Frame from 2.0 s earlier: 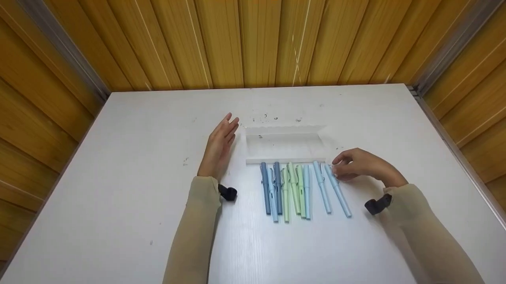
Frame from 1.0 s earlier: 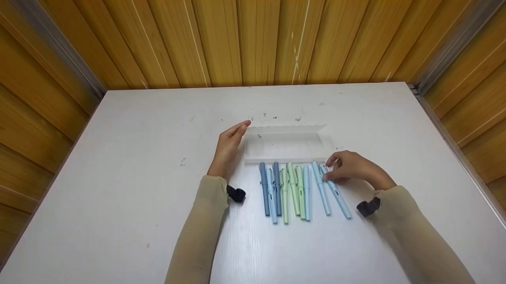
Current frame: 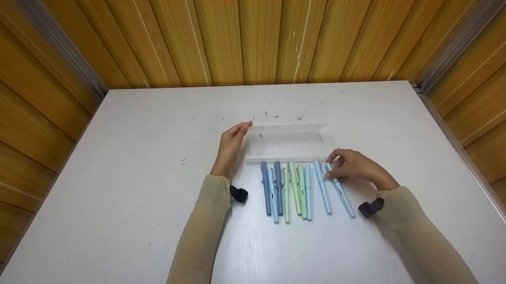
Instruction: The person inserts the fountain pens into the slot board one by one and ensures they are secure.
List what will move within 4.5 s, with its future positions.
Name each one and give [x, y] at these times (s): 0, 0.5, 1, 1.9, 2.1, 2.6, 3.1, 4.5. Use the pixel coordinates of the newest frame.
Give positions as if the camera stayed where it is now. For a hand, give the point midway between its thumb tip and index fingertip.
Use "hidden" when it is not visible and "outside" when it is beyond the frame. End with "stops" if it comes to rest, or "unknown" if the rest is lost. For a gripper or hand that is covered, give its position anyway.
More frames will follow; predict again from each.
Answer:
light blue fountain pen: [341, 191] [342, 184] [340, 175] [335, 154] [334, 148] [330, 137] [327, 131] [323, 132]
right hand: [331, 172] [334, 164] [334, 156] [333, 132] [334, 127] [333, 117] [332, 111] [327, 114]

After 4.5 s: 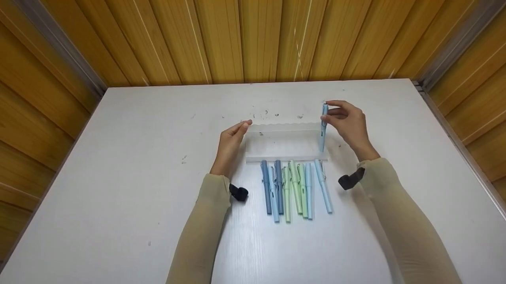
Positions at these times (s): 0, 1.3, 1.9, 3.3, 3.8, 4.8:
right hand: [328, 112] [333, 112] [342, 120] [327, 171] [322, 173] [318, 174]

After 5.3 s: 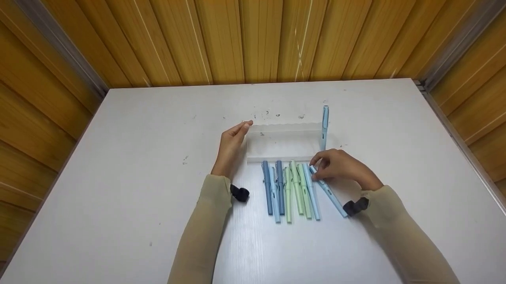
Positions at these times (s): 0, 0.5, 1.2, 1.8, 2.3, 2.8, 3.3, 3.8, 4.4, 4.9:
light blue fountain pen: [328, 191] [329, 186] [328, 173] [326, 157] [325, 145] [323, 138] [321, 131] stops
right hand: [316, 175] [317, 168] [320, 153] [325, 136] [327, 125] [328, 117] [327, 112] [326, 113] [324, 116] [324, 118]

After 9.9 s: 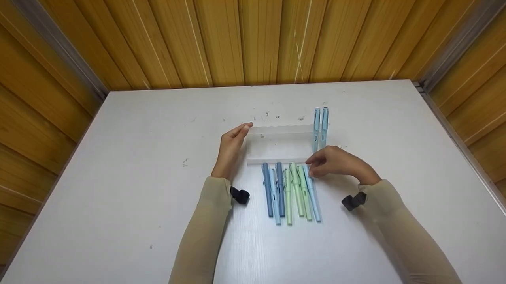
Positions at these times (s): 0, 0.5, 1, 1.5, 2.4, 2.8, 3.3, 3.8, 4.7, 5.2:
light blue fountain pen: [312, 193] [312, 193] [317, 193] [323, 191] [317, 193] [324, 192] [325, 186] [325, 176] [316, 147] [313, 136]
right hand: [313, 172] [309, 174] [310, 175] [311, 174] [311, 174] [312, 174] [313, 168] [313, 156] [315, 125] [319, 114]

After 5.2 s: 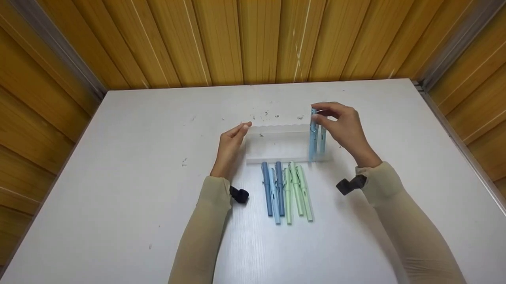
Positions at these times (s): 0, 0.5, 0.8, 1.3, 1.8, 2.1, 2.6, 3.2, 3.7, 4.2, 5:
right hand: [318, 114] [318, 112] [318, 113] [317, 116] [315, 118] [313, 119] [311, 117] [310, 117] [311, 115] [311, 116] [304, 135]

